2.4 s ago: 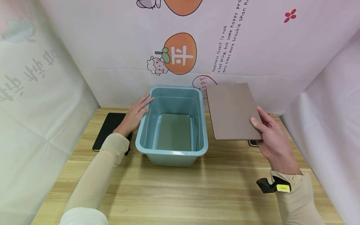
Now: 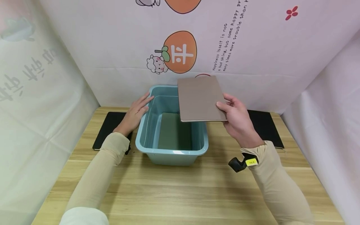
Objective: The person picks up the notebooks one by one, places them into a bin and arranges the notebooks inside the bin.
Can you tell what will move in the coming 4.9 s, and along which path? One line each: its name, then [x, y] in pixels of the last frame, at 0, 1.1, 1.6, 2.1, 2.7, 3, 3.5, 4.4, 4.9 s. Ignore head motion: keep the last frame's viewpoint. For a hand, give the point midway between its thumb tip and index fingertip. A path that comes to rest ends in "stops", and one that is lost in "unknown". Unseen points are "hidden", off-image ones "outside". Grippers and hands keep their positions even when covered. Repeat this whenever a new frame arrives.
brown notebook: [201, 99] [183, 93] [180, 102] [176, 106] [170, 106] [169, 105] [169, 108] [170, 116] [171, 119]
right hand: [223, 97] [203, 91] [199, 97] [190, 102] [184, 100] [182, 101] [183, 103] [180, 107] [182, 111]

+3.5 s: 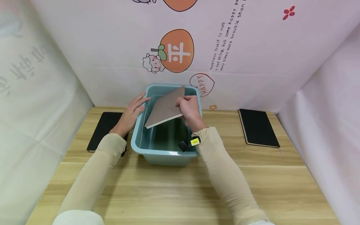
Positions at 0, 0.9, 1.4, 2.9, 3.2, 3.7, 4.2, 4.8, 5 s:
brown notebook: [166, 108] [167, 116] [167, 119] [173, 132] stops
right hand: [180, 103] [178, 107] [179, 111] [171, 102] [173, 98] [179, 94] [187, 93] [197, 92] [201, 92]

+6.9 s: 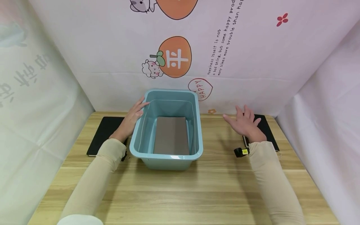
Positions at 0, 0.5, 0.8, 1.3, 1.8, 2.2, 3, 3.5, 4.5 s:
right hand: [234, 110] [243, 112] [247, 116] [255, 120] [260, 126] [262, 130] [268, 136] [269, 139] [270, 138]

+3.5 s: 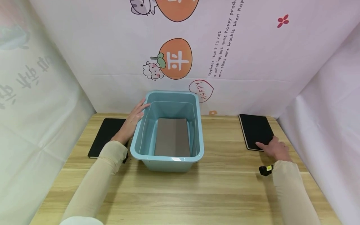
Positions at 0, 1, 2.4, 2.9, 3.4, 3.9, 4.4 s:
black notebook: [258, 132] [258, 132] [259, 131] [258, 130] [258, 130] [257, 126] [258, 118]
right hand: [271, 140] [272, 140] [278, 137] [276, 132] [276, 132] [275, 128] [278, 121]

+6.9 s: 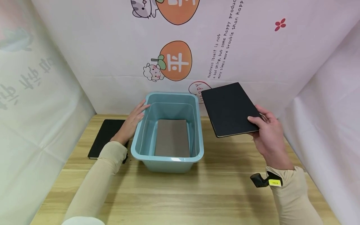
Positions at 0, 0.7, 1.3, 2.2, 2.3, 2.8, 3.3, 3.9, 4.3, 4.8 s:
black notebook: [231, 111] [214, 109] [205, 110] [191, 113] [190, 113] [181, 114] [177, 113] [172, 114] [169, 117] [168, 121]
right hand: [255, 110] [234, 109] [227, 109] [212, 110] [211, 110] [202, 111] [198, 112] [191, 111] [184, 114] [182, 116]

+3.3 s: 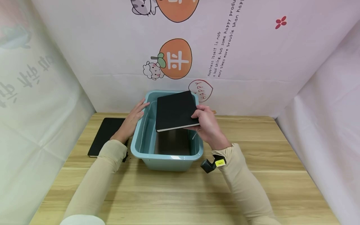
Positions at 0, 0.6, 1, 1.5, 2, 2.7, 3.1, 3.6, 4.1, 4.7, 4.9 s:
black notebook: [177, 112] [171, 113] [169, 116] [168, 119] [165, 132] [170, 136] stops
right hand: [198, 111] [191, 110] [184, 113] [181, 115] [177, 116] [185, 108] [189, 105] [194, 105] [198, 111] [200, 119] [200, 120]

